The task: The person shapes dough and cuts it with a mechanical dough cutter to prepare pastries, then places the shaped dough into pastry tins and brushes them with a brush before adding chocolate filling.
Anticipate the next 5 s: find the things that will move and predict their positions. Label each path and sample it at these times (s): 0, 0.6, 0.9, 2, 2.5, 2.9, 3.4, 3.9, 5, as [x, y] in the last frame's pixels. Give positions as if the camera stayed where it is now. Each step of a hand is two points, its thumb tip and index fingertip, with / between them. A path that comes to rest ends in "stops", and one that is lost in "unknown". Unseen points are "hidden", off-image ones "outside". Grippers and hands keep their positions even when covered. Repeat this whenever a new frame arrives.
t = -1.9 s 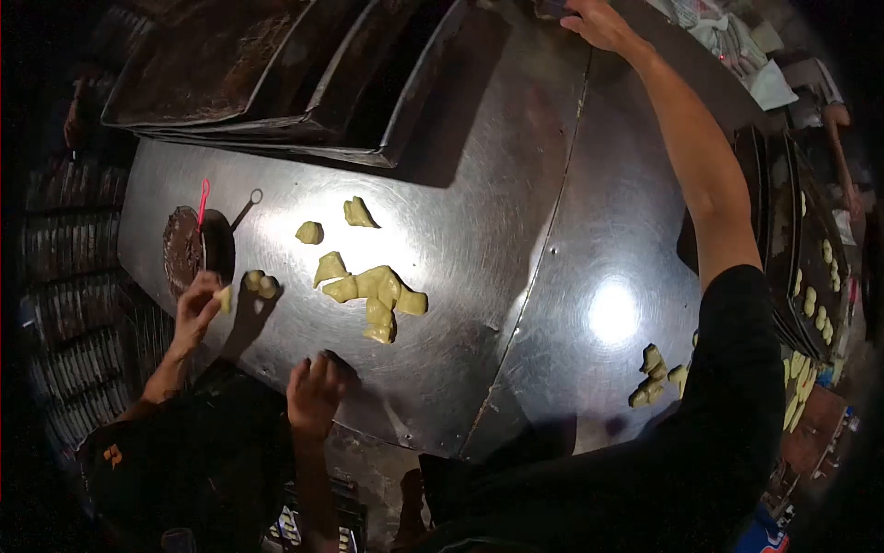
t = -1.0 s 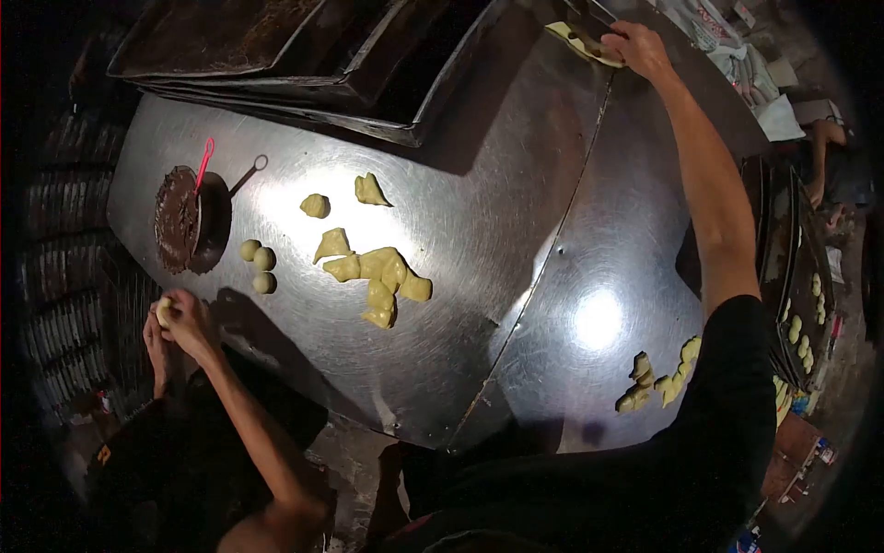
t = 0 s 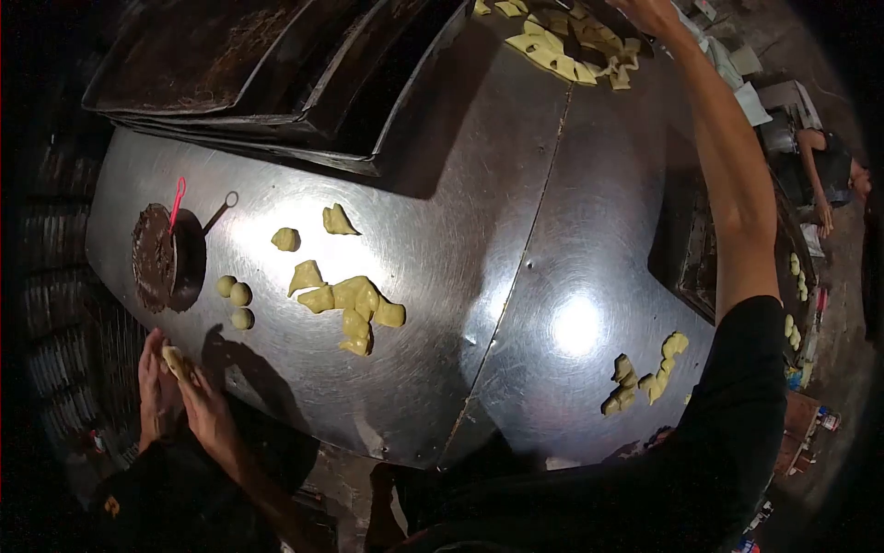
round metal pan with handle: [597, 7] [581, 8] outside [819, 110] outside outside [479, 550] outside [451, 539]
small dough piece: hidden hidden hidden hidden outside outside [499, 530] hidden hidden
left hand: [202, 376]/[186, 352] [267, 395]/[264, 367] [226, 377]/[217, 355] [345, 396]/[344, 397] [388, 501]/[388, 488] [405, 466]/[403, 451] [474, 381]/[467, 374] [659, 432]/[664, 374] outside/[532, 548]
right hand: [614, 2]/outside [561, 49]/[557, 30] [577, 52]/[576, 48] unknown

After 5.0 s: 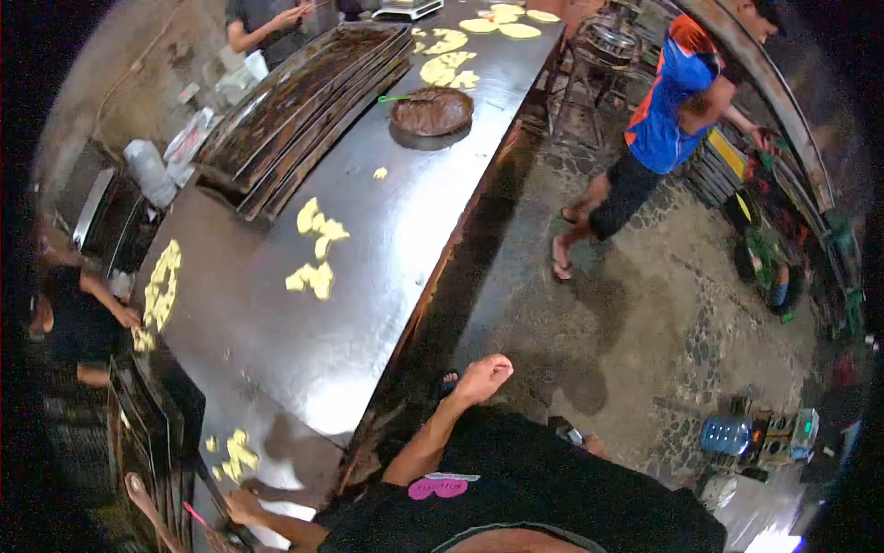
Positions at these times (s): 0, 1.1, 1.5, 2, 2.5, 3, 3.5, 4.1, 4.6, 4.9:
round metal pan with handle: [564, 431] [601, 110] [538, 67] [513, 47] [507, 53] [508, 56] [508, 42] stops
brush with orange-tipped handle: hidden hidden [488, 3] [488, 3] outside outside [508, 26] [524, 27] [499, 25] [525, 26]
left hand: [510, 370]/[507, 368] [564, 86]/[562, 87] [515, 50]/[505, 48] [499, 47]/[488, 49] [501, 53]/[492, 57] [499, 56]/[490, 60] [489, 42]/[482, 44] stops
right hand: [568, 445]/[577, 443] [660, 107]/[658, 111] [582, 61]/[583, 71] [528, 15]/[530, 17] outside outside [518, 20]/[512, 24] [527, 18]/[526, 20] [508, 18]/[505, 18] [535, 20]/[525, 18]

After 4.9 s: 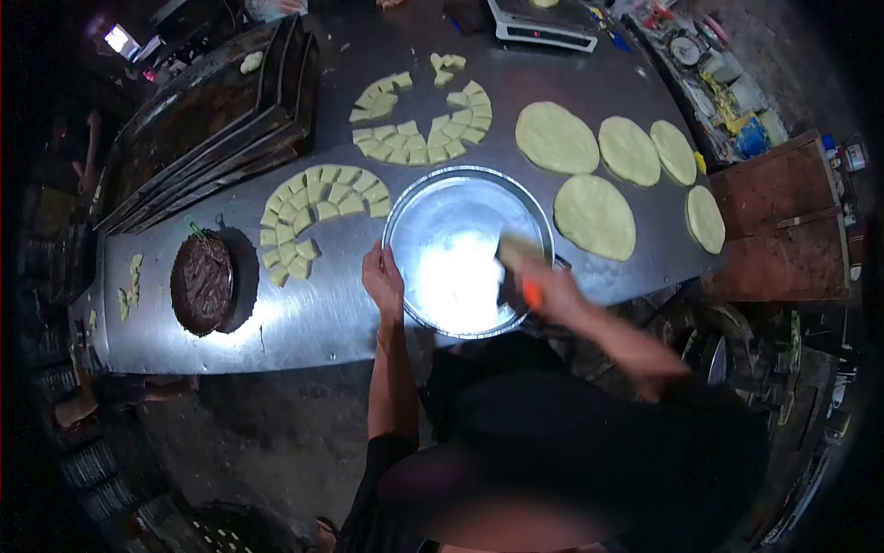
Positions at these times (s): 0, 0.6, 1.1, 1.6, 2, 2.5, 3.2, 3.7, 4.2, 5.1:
round metal pan with handle: [467, 252] [455, 254] [455, 254] [455, 254] [455, 254] [455, 254] [506, 287] [518, 283] [536, 283] [529, 276]
brush with orange-tipped handle: [524, 267] [674, 238] [673, 247] stops
flat round dough disc: [594, 216] [594, 216] [590, 222] [605, 215] [573, 214] [451, 251] [501, 283] [516, 280] [536, 280] [527, 274]
left hand: [384, 247]/[380, 238] [445, 226]/[436, 207] [582, 192]/[566, 187] [609, 197]/[603, 190] [559, 205]/[557, 193] [455, 279]/[444, 243] [508, 282]/[507, 248] [503, 292]/[500, 254] [541, 269]/[545, 233] [525, 258]/[523, 219]
right hand: [519, 294]/[506, 269] [671, 249]/[669, 241] [616, 194]/[615, 186] [635, 208]/[634, 192] [607, 222]/[614, 196] [436, 232]/[451, 202] [509, 260]/[523, 237] [533, 258]/[541, 234] [543, 240]/[556, 219] [547, 245]/[551, 219]

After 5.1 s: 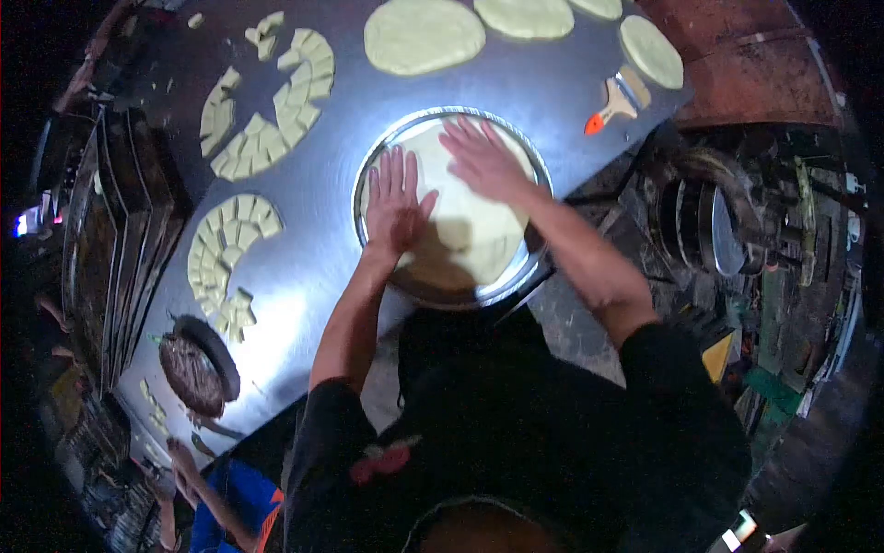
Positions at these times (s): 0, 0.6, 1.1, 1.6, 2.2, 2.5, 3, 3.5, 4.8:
round metal pan with handle: [452, 207] [450, 216] [431, 219] [457, 229] [456, 240] [456, 235] [442, 242] [441, 235] [424, 218]
flat round dough disc: [449, 205] [448, 213] [427, 219] [457, 228] [454, 241] [451, 235] [434, 243] [435, 235] [416, 222]
left hand: [434, 194]/[409, 155] [437, 191]/[421, 153] [408, 226]/[377, 201] [444, 210]/[425, 169] [409, 219]/[396, 187] [354, 212]/[351, 206] [355, 205]/[354, 181] [426, 218]/[401, 185] [328, 209]/[322, 184]
right hand: [451, 169]/[444, 136] [456, 177]/[461, 139] [407, 186]/[399, 152] [451, 187]/[446, 150] [434, 205]/[436, 166] [379, 246]/[372, 203] [387, 221]/[382, 179] [425, 200]/[423, 169] [364, 207]/[365, 164]

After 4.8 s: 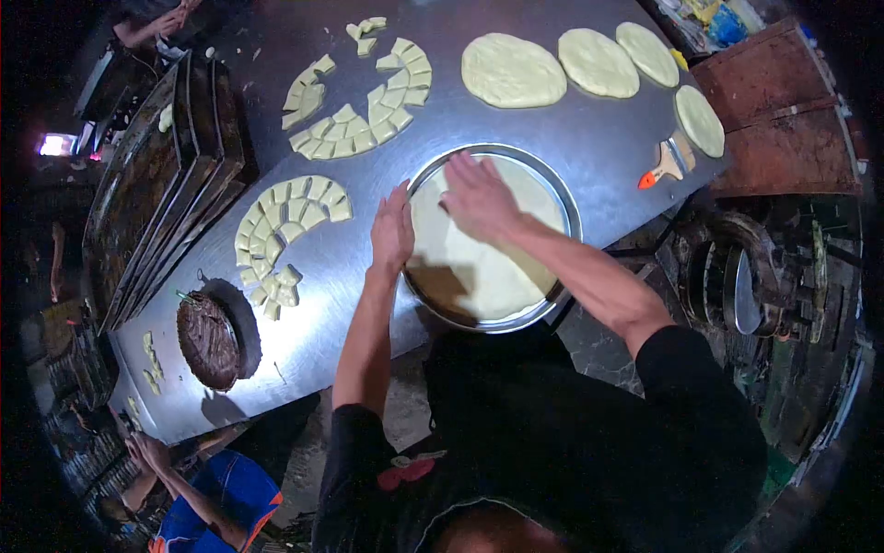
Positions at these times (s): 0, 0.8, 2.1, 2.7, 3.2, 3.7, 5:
left hand: [407, 207]/[406, 184] [487, 226]/[478, 191] [485, 220]/[473, 183] [453, 194]/[446, 169] [414, 199]/[418, 180] [463, 230]/[452, 202] [503, 210]/[500, 179]
right hand: [444, 214]/[450, 175] [493, 212]/[489, 176] [490, 207]/[491, 178] [478, 210]/[482, 176] [427, 255]/[422, 213] [464, 209]/[457, 181] [513, 215]/[524, 182]

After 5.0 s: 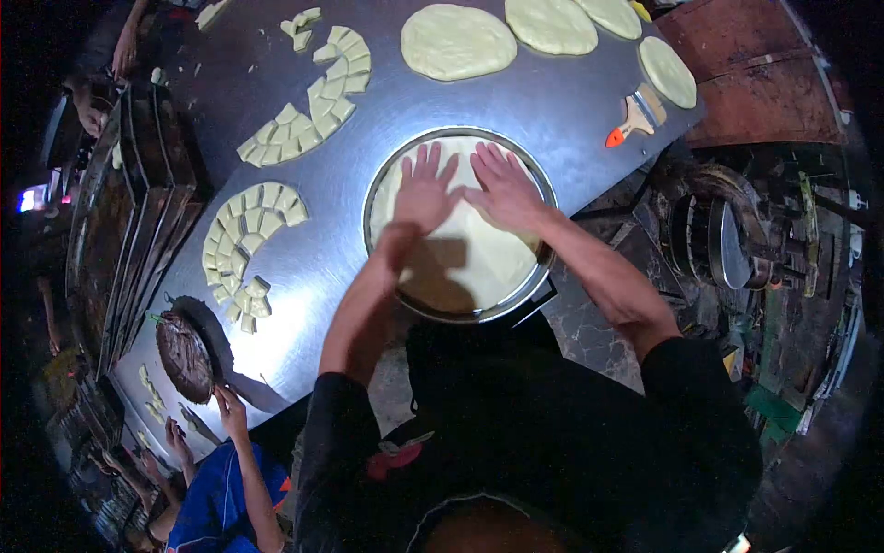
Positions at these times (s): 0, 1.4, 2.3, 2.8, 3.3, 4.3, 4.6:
round metal pan with handle: [460, 224] [466, 213] [456, 227] [466, 219] [477, 217] [475, 205] [488, 219]
flat round dough disc: [459, 224] [464, 213] [456, 227] [466, 219] [476, 217] [475, 206] [486, 220]
left hand: [459, 187]/[451, 155] [389, 148]/[375, 123] [431, 218]/[412, 183] [389, 144]/[382, 117] [449, 186]/[444, 153] [387, 239]/[374, 220] [426, 304]/[411, 281]
right hand: [469, 192]/[477, 156] [430, 194]/[436, 152] [467, 194]/[470, 157] [419, 193]/[419, 163] [454, 163]/[457, 137] [503, 169]/[507, 140] [563, 232]/[566, 228]

